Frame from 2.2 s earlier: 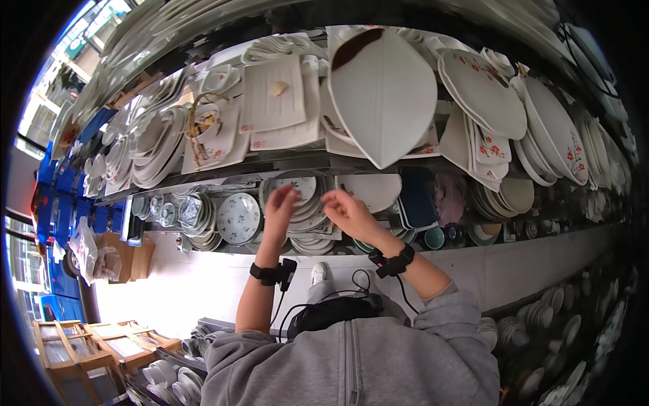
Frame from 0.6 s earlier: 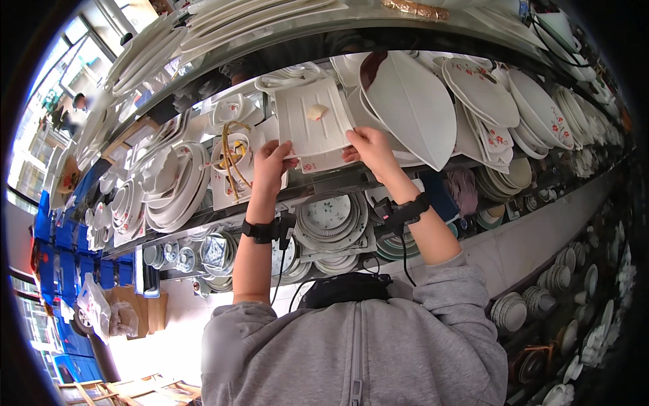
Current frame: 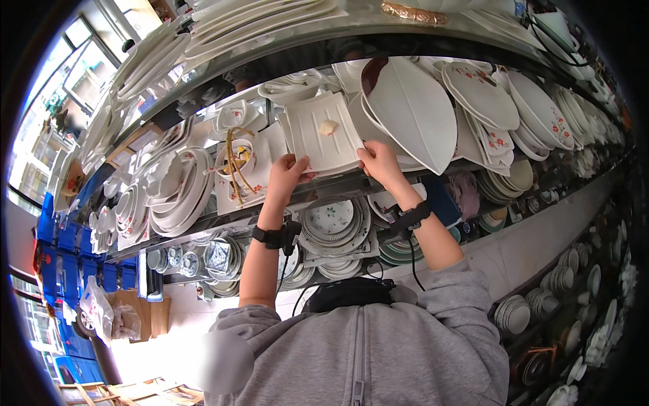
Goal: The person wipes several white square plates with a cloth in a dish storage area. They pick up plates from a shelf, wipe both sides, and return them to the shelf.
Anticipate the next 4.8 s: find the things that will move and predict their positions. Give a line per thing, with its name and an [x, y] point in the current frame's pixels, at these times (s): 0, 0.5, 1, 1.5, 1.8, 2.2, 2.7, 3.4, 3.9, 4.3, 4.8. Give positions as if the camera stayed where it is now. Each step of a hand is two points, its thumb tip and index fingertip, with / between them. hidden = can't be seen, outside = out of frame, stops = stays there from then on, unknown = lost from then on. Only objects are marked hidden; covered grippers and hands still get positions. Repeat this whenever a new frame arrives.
white ribbed square plates with a small shell-shaped piece: [322, 134] [323, 134] [323, 134] [324, 130] [323, 131] [317, 136] [313, 182] [398, 272] [417, 238] [409, 202] [406, 203]
left hand: [306, 156]/[305, 160] [289, 149]/[289, 154] [297, 148]/[302, 156] [303, 148]/[307, 153] [303, 150]/[308, 156] [294, 167]/[299, 166] [290, 218]/[292, 208] [376, 304]/[368, 288] [401, 262]/[396, 257] [394, 219]/[389, 217] [387, 212]/[382, 210]
right hand: [359, 150]/[359, 155] [361, 137]/[367, 139] [346, 139]/[347, 143] [350, 137]/[348, 139] [349, 140]/[348, 140] [345, 150]/[345, 134] [344, 198]/[345, 170] [418, 279]/[413, 249] [429, 249]/[425, 236] [420, 209]/[416, 197] [412, 203]/[410, 192]

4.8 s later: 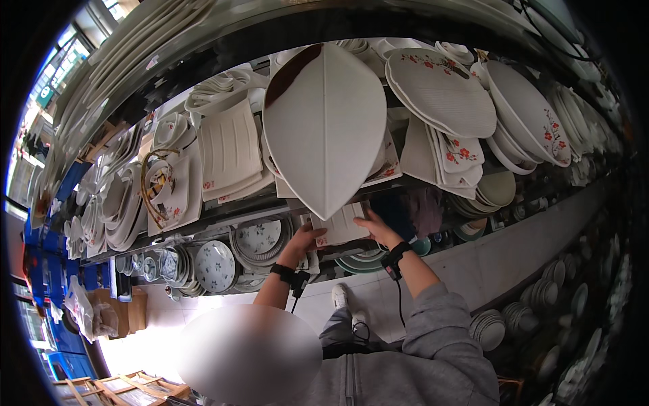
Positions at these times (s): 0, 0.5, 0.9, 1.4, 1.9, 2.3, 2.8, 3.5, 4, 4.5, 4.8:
stack of white ribbed square plates: [230, 150] [230, 150] [230, 150] [230, 150] [230, 150] [230, 150] [230, 150] [221, 151] [220, 150] [218, 156] [216, 157]
left hand: [324, 229]/[322, 225] [323, 231]/[321, 227] [322, 230]/[320, 227] [312, 238]/[311, 230] [307, 233]/[308, 229] [312, 245]/[309, 237] [238, 243]/[231, 231] [213, 178]/[218, 177] [217, 179]/[219, 183] [214, 187]/[215, 190] [205, 179]/[194, 174]
right hand: [354, 220]/[358, 206] [352, 218]/[357, 206] [352, 218]/[358, 210] [360, 216]/[360, 217] [366, 216]/[366, 215] [385, 231]/[389, 224] [321, 267]/[319, 246] [265, 163]/[265, 169] stops

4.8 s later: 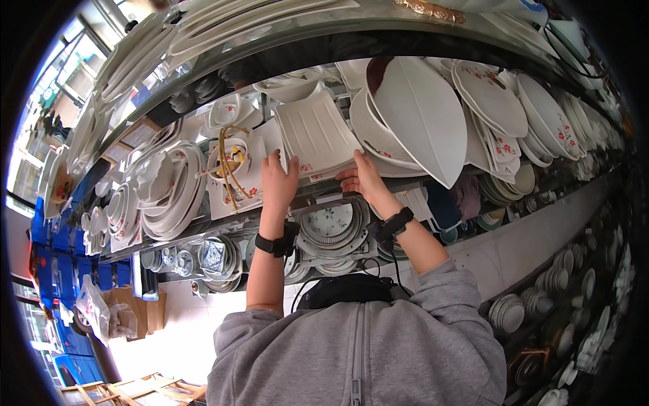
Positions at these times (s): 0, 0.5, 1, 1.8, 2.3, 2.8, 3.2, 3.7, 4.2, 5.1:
stack of white ribbed square plates: [316, 135] [317, 135] [317, 138] [322, 146] [322, 146] [324, 164] [345, 219] [333, 290] [284, 279] [277, 249]
left hand: [296, 157]/[279, 152] [310, 159]/[295, 160] [307, 155]/[303, 159] [307, 164]/[306, 166] [307, 166]/[307, 167] [306, 199]/[301, 180] [340, 262]/[326, 240] [335, 322]/[317, 304] [284, 306]/[268, 290] [273, 271]/[260, 259]
right hand: [356, 151]/[349, 157] [350, 149]/[348, 160] [348, 152]/[346, 170] [354, 153]/[346, 158] [349, 159]/[346, 158] [354, 188]/[351, 184] [381, 245]/[377, 224] [366, 308]/[358, 285] [299, 279]/[303, 271] [287, 237]/[284, 242]

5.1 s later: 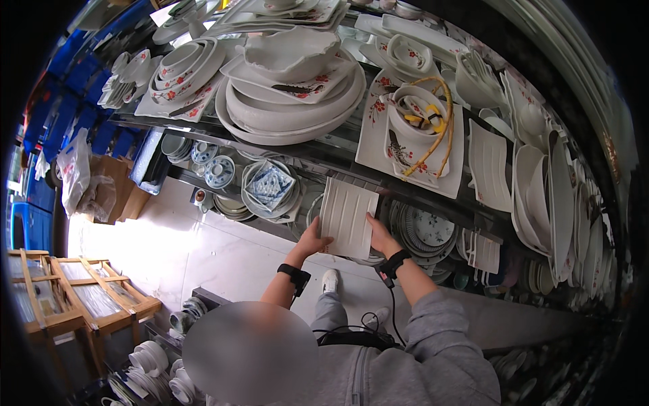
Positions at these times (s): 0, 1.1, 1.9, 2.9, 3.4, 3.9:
left hand: [331, 239]/[317, 216] [332, 227]/[319, 221] [296, 221]/[292, 218] [305, 226]/[327, 230] stops
right hand: [366, 213]/[355, 214] [367, 211]/[357, 213] [368, 211]/[361, 212] [363, 253]/[362, 253] [368, 237]/[351, 240] [365, 236]/[348, 240]

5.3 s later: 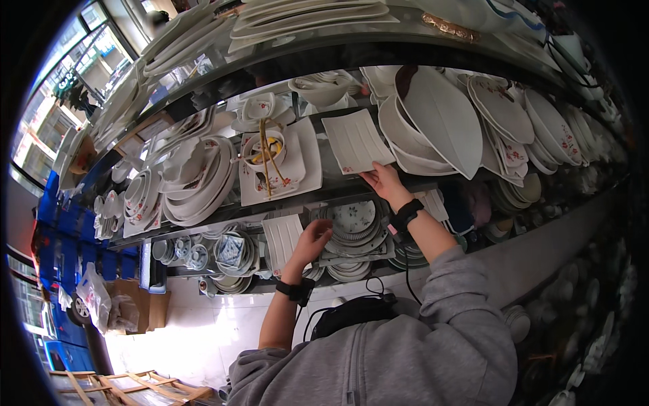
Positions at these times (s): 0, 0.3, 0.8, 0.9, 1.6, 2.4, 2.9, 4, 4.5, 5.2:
white ribbed square plate: [357, 141] [356, 140] [361, 158] [365, 167] [370, 252] [293, 252] [290, 247] [289, 246] stops
left hand: [330, 232]/[330, 224] [339, 225]/[337, 213] [332, 184]/[340, 179] [343, 192]/[345, 181] [350, 290]/[350, 260] [283, 278]/[280, 262] [278, 262]/[278, 253] [279, 261]/[270, 251] [271, 258]/[262, 250] [389, 237]/[389, 228]
right hand: [374, 161]/[369, 159] [368, 158]/[363, 156] [381, 185]/[373, 179] [386, 196]/[379, 188] [397, 287]/[389, 285] [315, 253]/[316, 249] [310, 244]/[311, 238] [311, 242]/[313, 234] [313, 250]/[314, 241] [457, 230]/[465, 221]

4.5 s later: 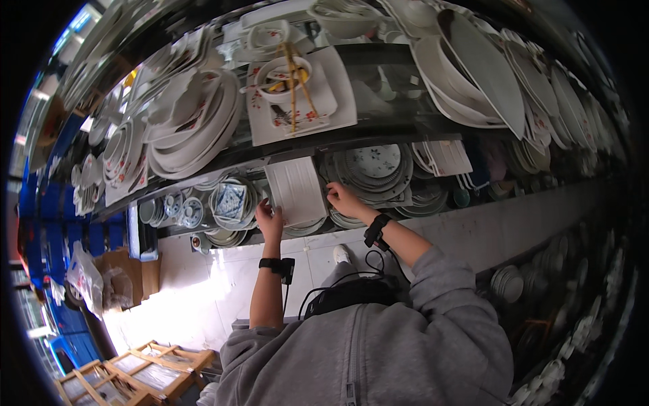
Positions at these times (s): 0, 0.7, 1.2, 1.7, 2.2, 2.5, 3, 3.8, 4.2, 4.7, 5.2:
mauve cloth: [491, 157] [491, 157] [485, 162] [512, 163] [524, 212] [505, 202] [429, 151] [375, 94] [379, 71] [361, 56] [352, 67]
left hand: [278, 208]/[266, 200] [413, 185]/[413, 175] [480, 190]/[480, 178] [498, 179]/[496, 145] [520, 205]/[525, 189] [501, 196]/[504, 175] [418, 167]/[399, 125] [385, 158]/[387, 139] [382, 160]/[387, 139] stops
right hand: [327, 197]/[326, 187] [475, 182]/[482, 175] [480, 166]/[493, 160] [520, 172]/[516, 165] [526, 211]/[519, 197] [509, 201]/[494, 184] [437, 159]/[439, 127] [364, 115]/[357, 88] [358, 74]/[371, 59] [355, 65]/[348, 49] [356, 73]/[343, 63]

